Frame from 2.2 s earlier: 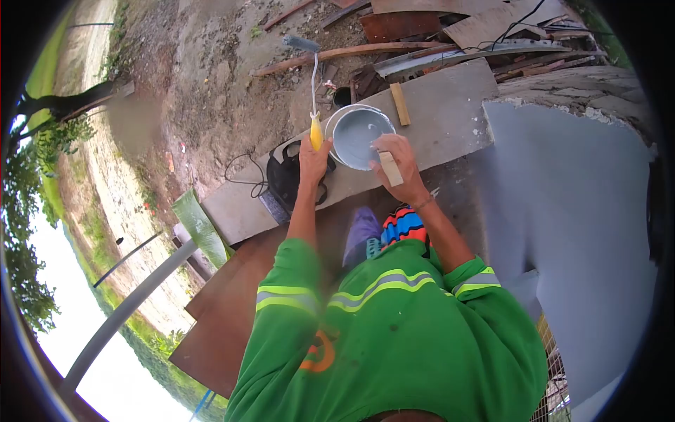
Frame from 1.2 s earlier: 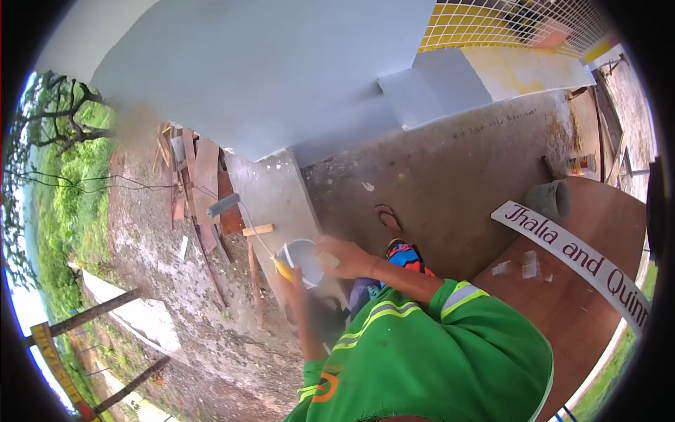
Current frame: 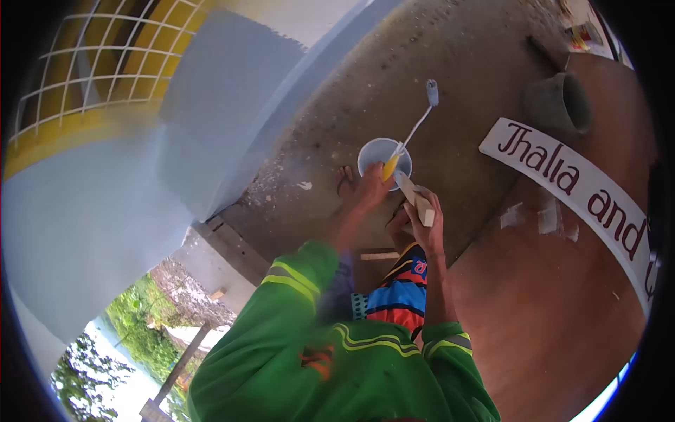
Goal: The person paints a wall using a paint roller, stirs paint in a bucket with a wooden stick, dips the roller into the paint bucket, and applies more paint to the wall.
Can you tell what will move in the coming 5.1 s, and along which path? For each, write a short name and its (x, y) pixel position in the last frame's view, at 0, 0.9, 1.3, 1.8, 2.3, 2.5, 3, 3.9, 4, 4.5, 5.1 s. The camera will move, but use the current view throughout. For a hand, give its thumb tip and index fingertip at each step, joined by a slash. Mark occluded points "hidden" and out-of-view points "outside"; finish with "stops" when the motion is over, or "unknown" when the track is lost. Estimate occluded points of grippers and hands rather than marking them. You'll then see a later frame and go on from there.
paint roller with yellow handle: (411, 135) (370, 82) (341, 116) (338, 115) (328, 121) (331, 122) (328, 125) stops
green and yellow paint bucket: (382, 161) (374, 119) stops
wooden stirring stick: (415, 197) (406, 124) (388, 101) (385, 116) (391, 114) (378, 109) (396, 106) (363, 142) (394, 117) (368, 99) (383, 107)
left hand: (394, 179)/(382, 164) (353, 102)/(346, 96) (336, 148)/(322, 147) (334, 146)/(319, 147) (328, 150)/(315, 155) stops
right hand: (409, 208)/(419, 193) (387, 118)/(389, 118) (374, 105)/(376, 105) (366, 118)/(370, 113) (377, 118)/(377, 113) (367, 110)/(369, 104) (375, 111)/(377, 106) (361, 135)/(360, 126) (375, 118)/(376, 112) (361, 108)/(361, 102) (369, 111)/(369, 109)

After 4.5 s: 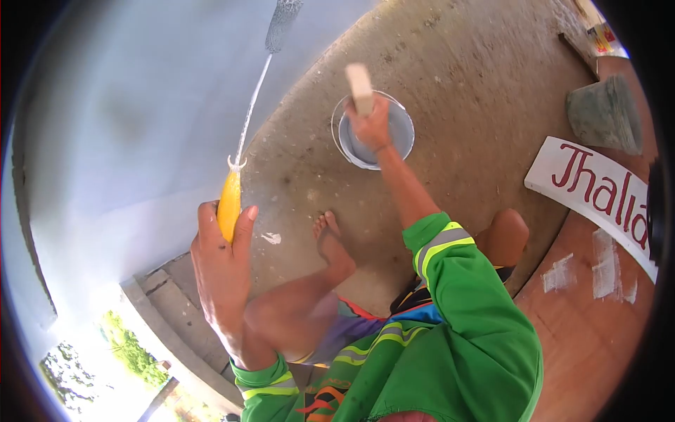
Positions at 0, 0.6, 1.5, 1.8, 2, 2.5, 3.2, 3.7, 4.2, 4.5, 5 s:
paint roller with yellow handle: (248, 122) (240, 134) (363, 172) (382, 187) (381, 183) (412, 171) (383, 130) (390, 132) (404, 137) (404, 142) (388, 142)
wooden stirring stick: (362, 97) (389, 108) (439, 128) stops
left hand: (248, 204)/(228, 218) (246, 207)/(225, 223) (399, 264)/(380, 246) (350, 293)/(333, 275) (282, 270)/(270, 256) (277, 225)/(272, 213) (274, 230)/(266, 215) (285, 227)/(277, 211) stops
right hand: (347, 108)/(347, 96) (361, 110)/(362, 106) (372, 252)/(359, 248) (405, 227)/(412, 220) (405, 217)/(412, 211) (441, 231)/(450, 220) (401, 120)/(419, 123) (414, 122)/(435, 126) (427, 135)/(445, 132) (431, 138)/(449, 134) (443, 156)/(432, 140)

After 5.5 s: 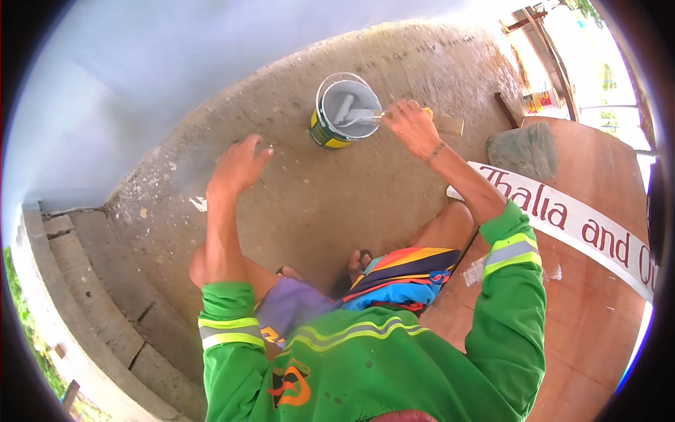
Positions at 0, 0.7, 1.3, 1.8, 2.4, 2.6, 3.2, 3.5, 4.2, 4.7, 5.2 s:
paint roller with yellow handle: (373, 116) (388, 104) (385, 104) (383, 114) (380, 108) (388, 105) (398, 113) (381, 109) (392, 116) (388, 118) (395, 150)
right hand: (398, 124)/(394, 120) (432, 121)/(424, 111) (422, 130)/(419, 120) (414, 126)/(420, 129) (414, 121)/(418, 120) (425, 130)/(423, 118) (437, 142)/(434, 130) (415, 132)/(412, 120) (426, 146)/(424, 132) (419, 153)/(419, 139) (407, 185)/(398, 183)

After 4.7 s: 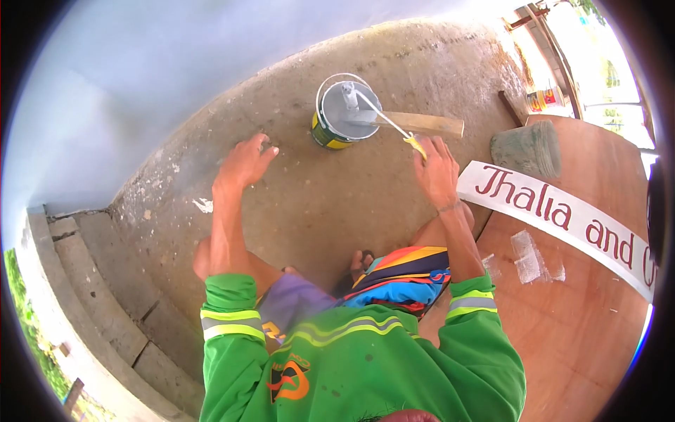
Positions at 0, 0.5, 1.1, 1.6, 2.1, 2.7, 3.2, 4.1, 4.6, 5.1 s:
paint roller with yellow handle: (387, 119) (395, 151) (314, 138) (135, 82) (114, 12) (123, 9) (207, 118) (189, 93) (99, 15) (149, 97)
left hand: (274, 151)/(262, 142) (264, 153)/(252, 143) (142, 167)/(153, 163) (34, 260)/(21, 257) (41, 247)/(26, 243) (125, 146)/(126, 140) (132, 178)/(128, 171) (151, 169)/(141, 161) (141, 175)/(132, 167) (119, 190)/(109, 184)
right hand: (418, 154)/(419, 140) (408, 187)/(399, 184) (324, 182)/(311, 177) (155, 140)/(156, 131) (119, 57)/(124, 50) (126, 38)/(130, 36) (217, 146)/(218, 150) (201, 133)/(202, 129) (101, 57)/(106, 46) (162, 142)/(166, 129)

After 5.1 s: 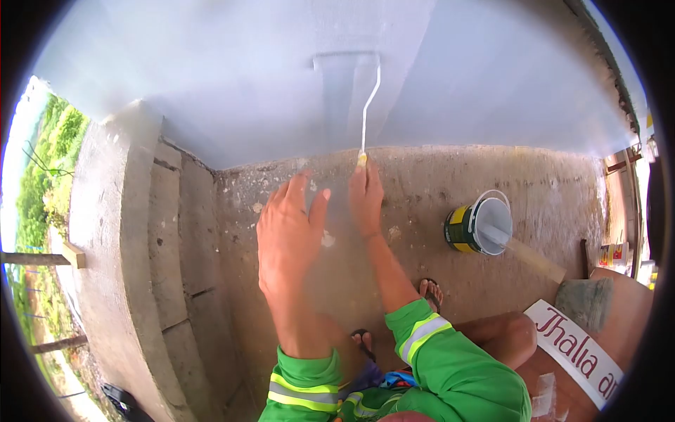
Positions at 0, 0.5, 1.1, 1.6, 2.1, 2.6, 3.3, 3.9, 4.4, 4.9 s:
paint roller with yellow handle: (365, 116) (350, 180) (358, 141) (392, 12) (386, 145) (372, 178) (388, 176) (394, 176) (420, 142) (489, 42)
left hand: (324, 193)/(304, 173) (310, 208)/(286, 191) (313, 204)/(290, 187) (317, 195)/(298, 178) (332, 200)/(310, 182) (332, 211)/(308, 192) (348, 210)/(325, 192) (353, 210)/(332, 191) (349, 208)/(330, 188) (344, 212)/(327, 190)
right hand: (359, 169)/(361, 157) (349, 207)/(350, 206) (354, 188)/(350, 182) (391, 56)/(378, 41) (381, 188)/(382, 183) (373, 206)/(371, 206) (390, 201)/(387, 204) (396, 198)/(394, 204) (418, 186)/(413, 188) (483, 84)/(470, 73)

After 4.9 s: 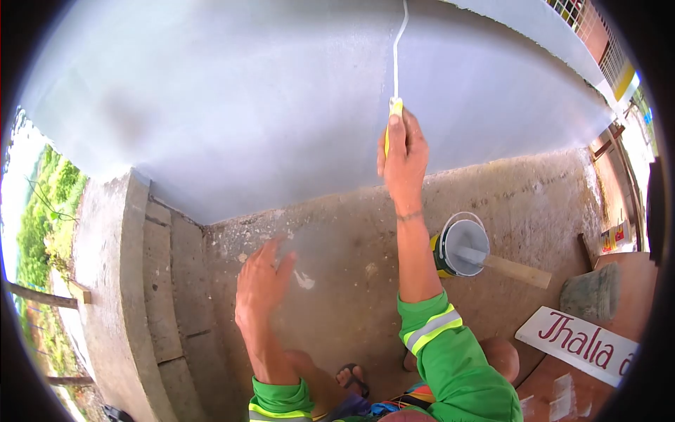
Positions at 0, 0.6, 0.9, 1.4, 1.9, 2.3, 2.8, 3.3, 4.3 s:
paint roller with yellow handle: (397, 74) (377, 160) (386, 99) (379, 137) (366, 209) (365, 217) (372, 153) (369, 73) (343, 220)
left hand: (291, 255)/(278, 238) (294, 254)/(280, 236) (297, 251)/(283, 233) (297, 250)/(284, 233) (297, 256)/(283, 239) (294, 259)/(279, 243) (293, 254)/(281, 238) (292, 252)/(279, 236) (276, 270)/(262, 252)
right hand: (394, 118)/(387, 109) (376, 203)/(376, 197) (385, 148)/(377, 140) (378, 180)/(374, 174) (369, 236)/(368, 241) (367, 237)/(369, 240) (372, 199)/(369, 195) (365, 115)/(357, 107) (344, 242)/(347, 242)

